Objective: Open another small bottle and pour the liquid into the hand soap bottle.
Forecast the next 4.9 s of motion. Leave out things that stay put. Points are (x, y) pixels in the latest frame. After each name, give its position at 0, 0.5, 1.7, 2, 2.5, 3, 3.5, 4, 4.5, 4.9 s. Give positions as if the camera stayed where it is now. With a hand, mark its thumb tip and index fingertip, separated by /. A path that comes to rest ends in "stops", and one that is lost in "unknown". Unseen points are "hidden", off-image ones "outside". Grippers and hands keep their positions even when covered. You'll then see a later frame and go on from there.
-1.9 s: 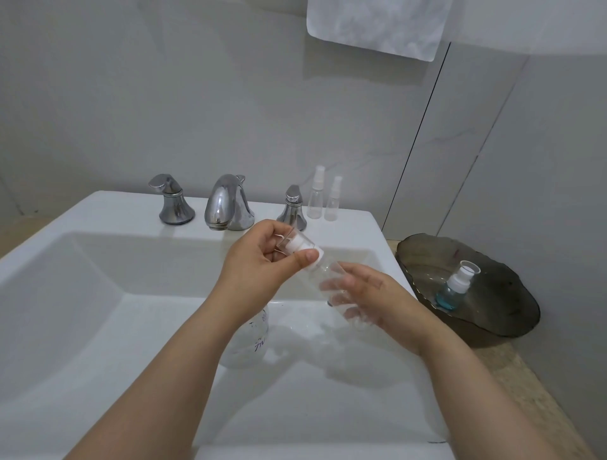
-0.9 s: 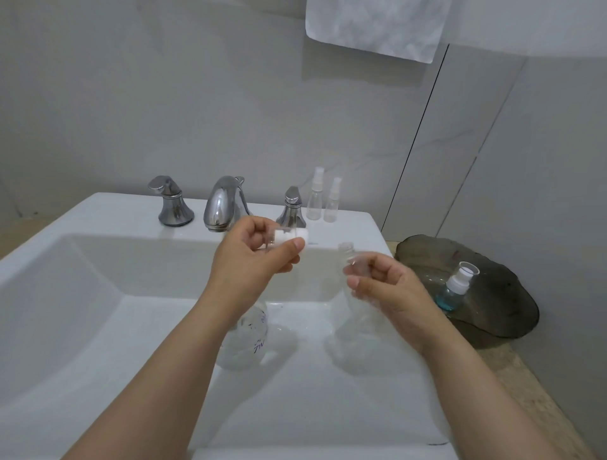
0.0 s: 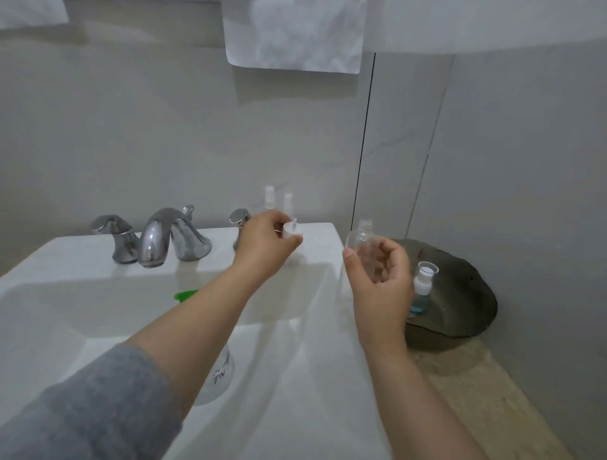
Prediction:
small clear bottle: (358, 263) (360, 258) (249, 302) (246, 302) (239, 300) (235, 306) stops
white pump cap with clear cover: (292, 235) (295, 242) (280, 246) stops
hand soap bottle with green pump: (213, 368) (213, 368) (210, 354) stops
left hand: (297, 236)/(293, 227) (299, 241)/(281, 223) (182, 284)/(199, 307) (196, 286)/(206, 308) (197, 290)/(211, 301) (198, 296)/(215, 299) (200, 283)/(212, 300) (196, 295)/(215, 304) (198, 284)/(208, 301) (199, 296)/(218, 307)
right hand: (349, 249)/(369, 239) (347, 248)/(369, 237) (235, 317)/(236, 282) (232, 316)/(232, 282) (225, 316)/(219, 282) (220, 323)/(213, 291) (222, 321)/(216, 290) (221, 324)/(213, 293) (220, 319)/(215, 288) (219, 325)/(214, 293)

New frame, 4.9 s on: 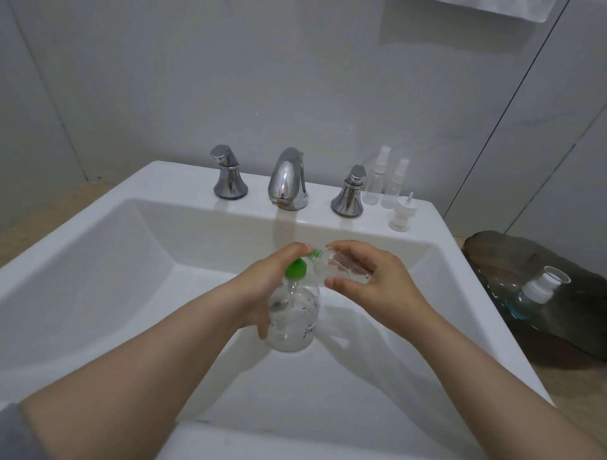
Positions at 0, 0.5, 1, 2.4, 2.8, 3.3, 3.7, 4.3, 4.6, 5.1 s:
left hand: (321, 248)/(316, 263) (310, 237)/(305, 257) (319, 243)/(312, 258) (315, 246)/(314, 252) (311, 233)/(306, 253) (317, 246)/(315, 260) (310, 237)/(307, 258) (317, 246)/(312, 260) (313, 248)/(315, 260) (319, 239)/(311, 259)

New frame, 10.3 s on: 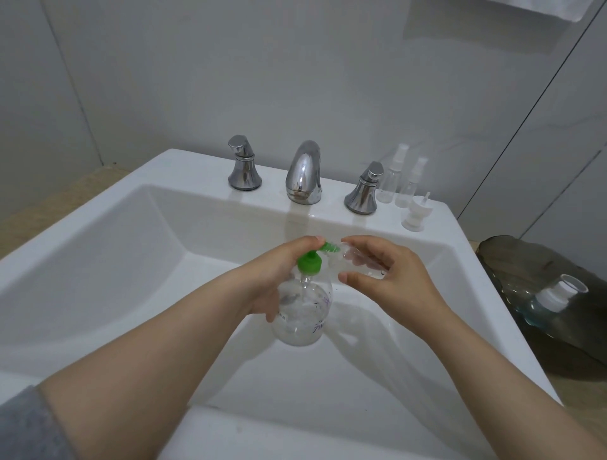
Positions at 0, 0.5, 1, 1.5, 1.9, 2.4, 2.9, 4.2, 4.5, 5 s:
left hand: (337, 239)/(324, 252) (340, 229)/(324, 248) (336, 241)/(326, 258) (335, 228)/(320, 252) (335, 236)/(323, 254) (333, 243)/(323, 259) (333, 233)/(320, 254) (325, 236)/(317, 258) (324, 242)/(320, 263) (325, 232)/(314, 257)

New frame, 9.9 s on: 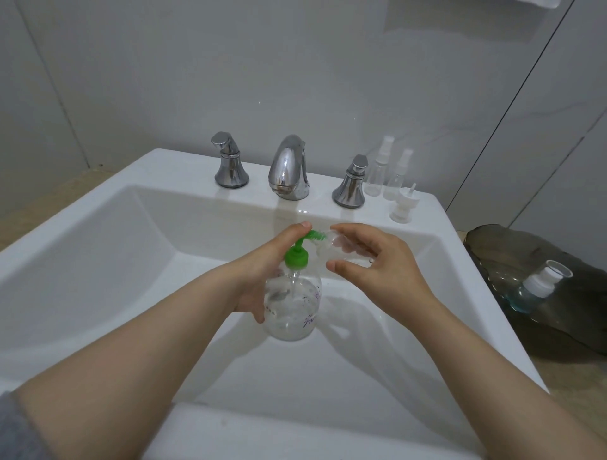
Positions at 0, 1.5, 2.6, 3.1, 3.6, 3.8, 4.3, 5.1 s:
left hand: (312, 223)/(303, 250) (305, 235)/(307, 254) (314, 233)/(309, 253) (318, 226)/(306, 250) (315, 230)/(307, 250) (305, 238)/(303, 259) (312, 227)/(304, 252) (310, 234)/(310, 249)

